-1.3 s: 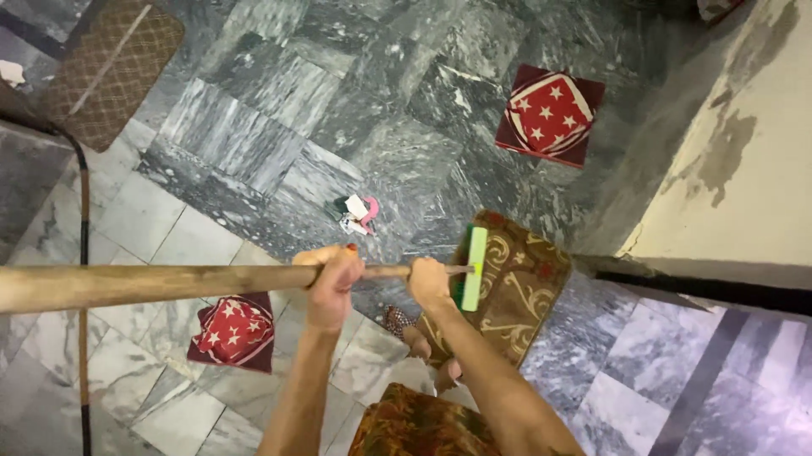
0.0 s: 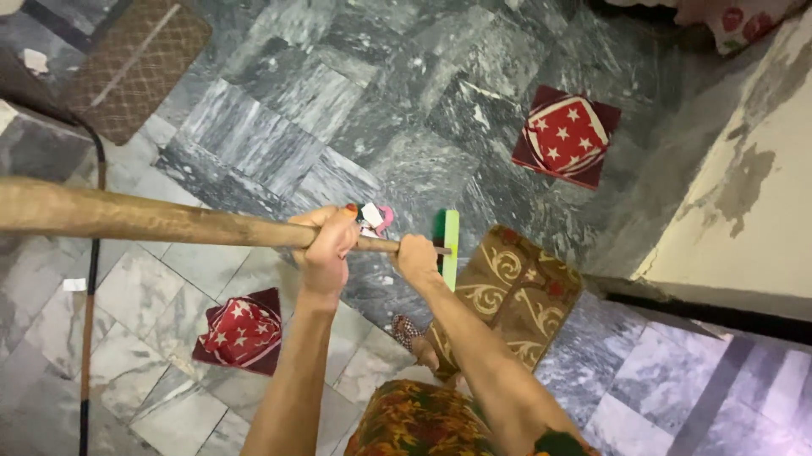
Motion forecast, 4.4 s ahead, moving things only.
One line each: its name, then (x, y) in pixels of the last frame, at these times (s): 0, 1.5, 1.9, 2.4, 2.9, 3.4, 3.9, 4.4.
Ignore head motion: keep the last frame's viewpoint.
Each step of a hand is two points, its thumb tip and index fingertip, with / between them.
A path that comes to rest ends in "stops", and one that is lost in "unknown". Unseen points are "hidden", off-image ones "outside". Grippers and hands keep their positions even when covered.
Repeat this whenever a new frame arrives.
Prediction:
wooden-handled green broom: (368, 243) (555, 109) (556, 99) (447, 119) (391, 132) (422, 159) (326, 173) (407, 204)
left hand: (343, 210)/(333, 246) (587, 15)/(570, 42) (585, 6)/(573, 28) (425, 21)/(425, 48) (346, 34)/(347, 70) (403, 98)/(400, 126) (260, 102)/(275, 141) (375, 158)/(375, 186)
right hand: (394, 251)/(404, 251) (569, 168)/(580, 173) (569, 161)/(579, 164) (480, 158)/(482, 159) (438, 157)/(439, 160) (467, 177)/(472, 177) (377, 178)/(380, 177) (454, 213)/(463, 212)

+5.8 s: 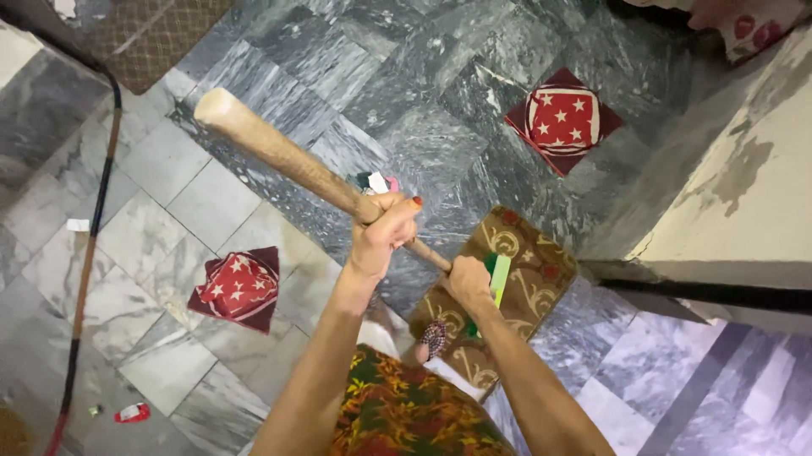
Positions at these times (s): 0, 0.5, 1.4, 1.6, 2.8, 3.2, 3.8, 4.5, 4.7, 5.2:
wooden-handled green broom: (409, 241) (340, 239) (265, 199) (266, 195) (275, 133) (210, 95) outside (233, 170) (245, 204) (229, 190)
pile of paper and pink scraps: (377, 185) (377, 185) (377, 185) (377, 185) (377, 185) (377, 185) (302, 125) (307, 140) stops
left hand: (414, 201)/(389, 231) (294, 190)/(281, 226) (188, 136)/(173, 162) (187, 130)/(171, 155) (208, 42)/(187, 62) outside/(95, 4) outside (176, 98)/(154, 105) (193, 141)/(170, 145) (169, 118)/(144, 122)
right hand: (443, 272)/(456, 272) (397, 265)/(409, 269) (332, 235)/(344, 238) (337, 235)/(348, 241) (333, 198)/(346, 209) (288, 159)/(300, 166) (200, 81)/(214, 90) (286, 232)/(293, 242) (286, 261)/(292, 270) (275, 250)/(280, 258)

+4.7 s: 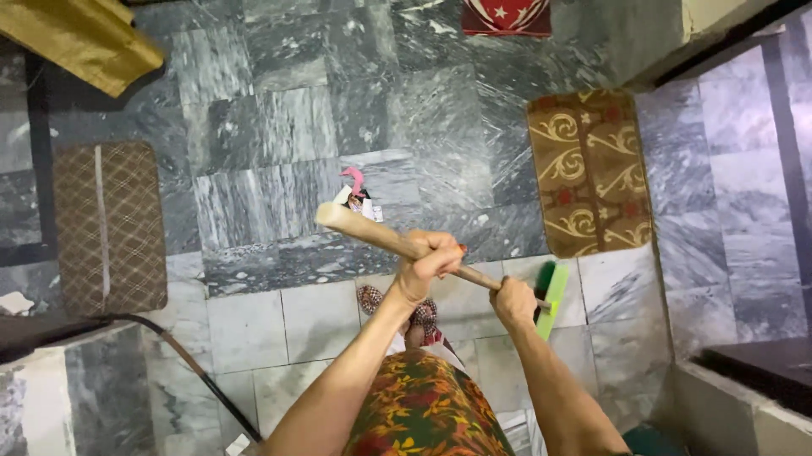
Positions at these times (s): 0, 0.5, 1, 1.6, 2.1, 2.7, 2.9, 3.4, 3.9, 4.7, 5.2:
wooden-handled green broom: (462, 271) (432, 275) (271, 235) (120, 225) (204, 235) (201, 196) (245, 179) (401, 149) (349, 131) (165, 116) (324, 30)
pile of paper and pink scraps: (357, 198) (357, 198) (357, 198) (316, 192) (326, 184) (326, 184) (326, 184) (326, 184) (326, 184) (306, 191) (321, 176)
left hand: (456, 247)/(438, 270) (419, 249)/(401, 274) (175, 202)/(164, 239) outside (79, 200)/(65, 234) (69, 150)/(55, 190) (139, 127)/(133, 163) (366, 97)/(359, 127) (293, 64)/(287, 97) outside outside
right hand: (493, 288)/(503, 290) (467, 291)/(477, 293) (351, 244)/(359, 245) (243, 224)/(252, 223) (303, 242)/(311, 242) (305, 206)/(313, 207) (346, 190)/(353, 193) (458, 161)/(463, 158) (418, 149)/(422, 150) (272, 144)/(276, 142) (394, 60)/(396, 60)

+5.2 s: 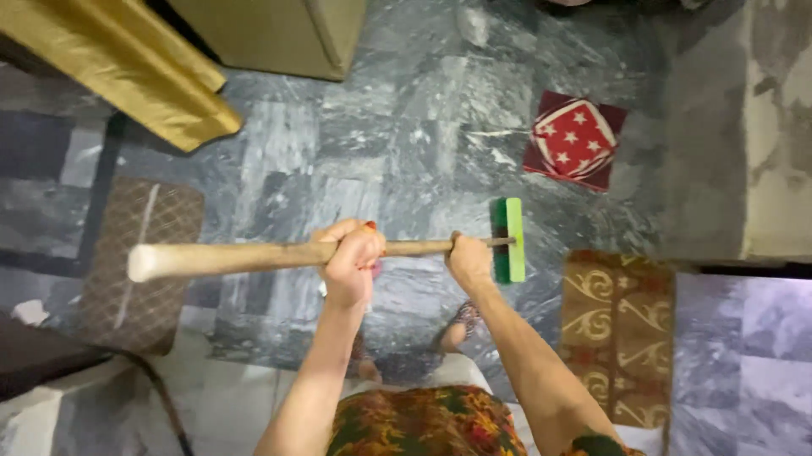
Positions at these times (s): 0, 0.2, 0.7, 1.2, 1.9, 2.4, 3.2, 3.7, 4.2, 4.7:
wooden-handled green broom: (396, 248) (465, 226) (519, 218) (444, 219) (326, 234) (441, 195) (573, 160) (490, 160) (462, 133) (491, 128)
red star-patterned cushion: (575, 139) (575, 139) (575, 139) (575, 139) (575, 139) (575, 139) (575, 139) (546, 157) (527, 166) (521, 169)
left hand: (363, 234)/(353, 261) (460, 200)/(450, 228) (539, 186)/(525, 217) (438, 185)/(431, 219) (274, 196)/(272, 240) (438, 150)/(433, 188) (617, 104)/(614, 135) (515, 76)/(514, 109) (469, 35)/(460, 69) (490, 61)/(480, 88)
right hand: (452, 247)/(454, 245) (512, 231)/(514, 231) (552, 226)/(555, 222) (480, 224)/(491, 219) (369, 235)/(379, 232) (473, 203)/(479, 202) (584, 177)/(585, 177) (501, 196)/(506, 194) (485, 181)/(492, 176) (524, 157)/(536, 156)

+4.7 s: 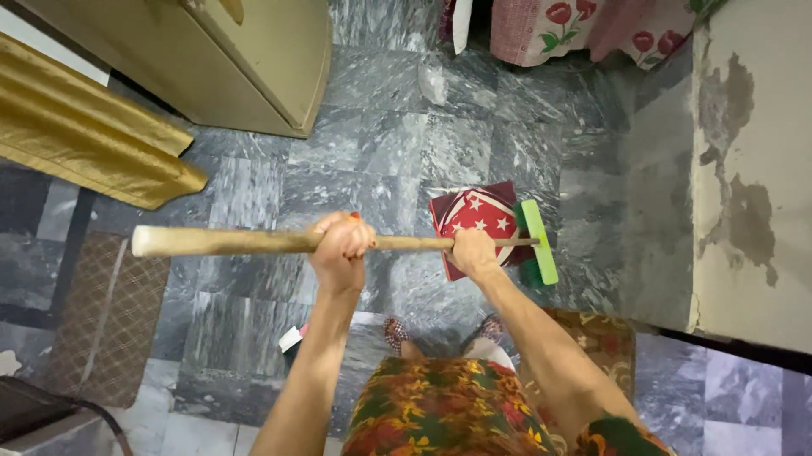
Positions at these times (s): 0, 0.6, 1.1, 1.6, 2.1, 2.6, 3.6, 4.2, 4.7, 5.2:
wooden-handled green broom: (391, 243) (456, 223) (455, 210) (436, 179) (410, 160) (446, 164) (442, 174) (398, 141) (436, 176) (386, 127)
left hand: (350, 219)/(340, 244) (447, 188)/(439, 221) (453, 166)/(446, 200) (420, 123)/(415, 154) (384, 90)/(379, 121) (449, 125)/(447, 140) (457, 134)/(456, 150) (387, 80)/(389, 98) (423, 125)/(420, 143) (377, 66)/(381, 74)
right hand: (446, 249)/(459, 248) (485, 231)/(496, 231) (481, 227)/(490, 223) (467, 205)/(480, 202) (452, 193)/(462, 188) (465, 186)/(471, 184) (479, 200)/(483, 198) (414, 167)/(420, 170) (458, 204)/(469, 204) (396, 157)/(404, 159)

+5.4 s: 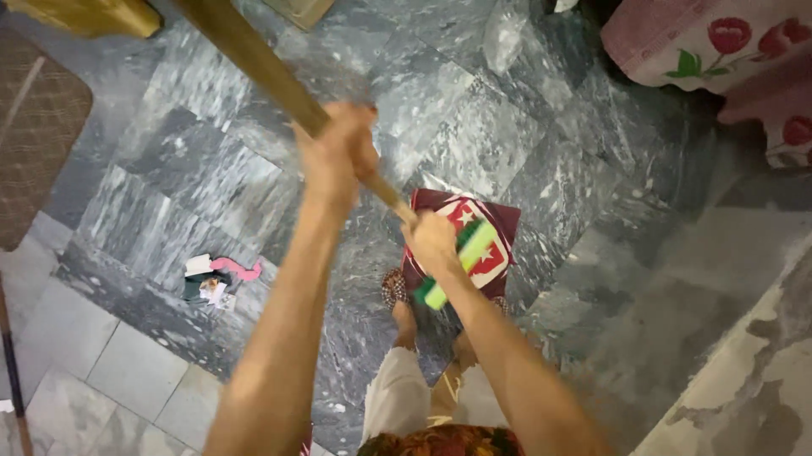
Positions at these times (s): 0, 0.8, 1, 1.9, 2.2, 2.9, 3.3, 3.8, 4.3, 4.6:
wooden-handled green broom: (378, 185) (338, 141) (422, 187) (542, 240) (519, 207) (489, 143) (567, 198) (554, 175) (461, 163) (504, 163)
left hand: (364, 109)/(358, 139) (283, 59)/(279, 102) (398, 135)/(384, 156) (607, 195)/(583, 218) (572, 139)/(551, 167) (489, 42)/(446, 126) (614, 155)/(586, 182) (601, 113)/(564, 158) (421, 105)/(400, 188) (489, 106)/(488, 136)
right hand: (403, 222)/(418, 226) (387, 169)/(396, 167) (465, 215)/(477, 215) (561, 303)/(568, 312) (554, 267)/(557, 274) (541, 170)/(540, 164) (611, 234)/(624, 233) (594, 212)/(607, 214) (501, 161)/(505, 153) (563, 166)/(559, 166)

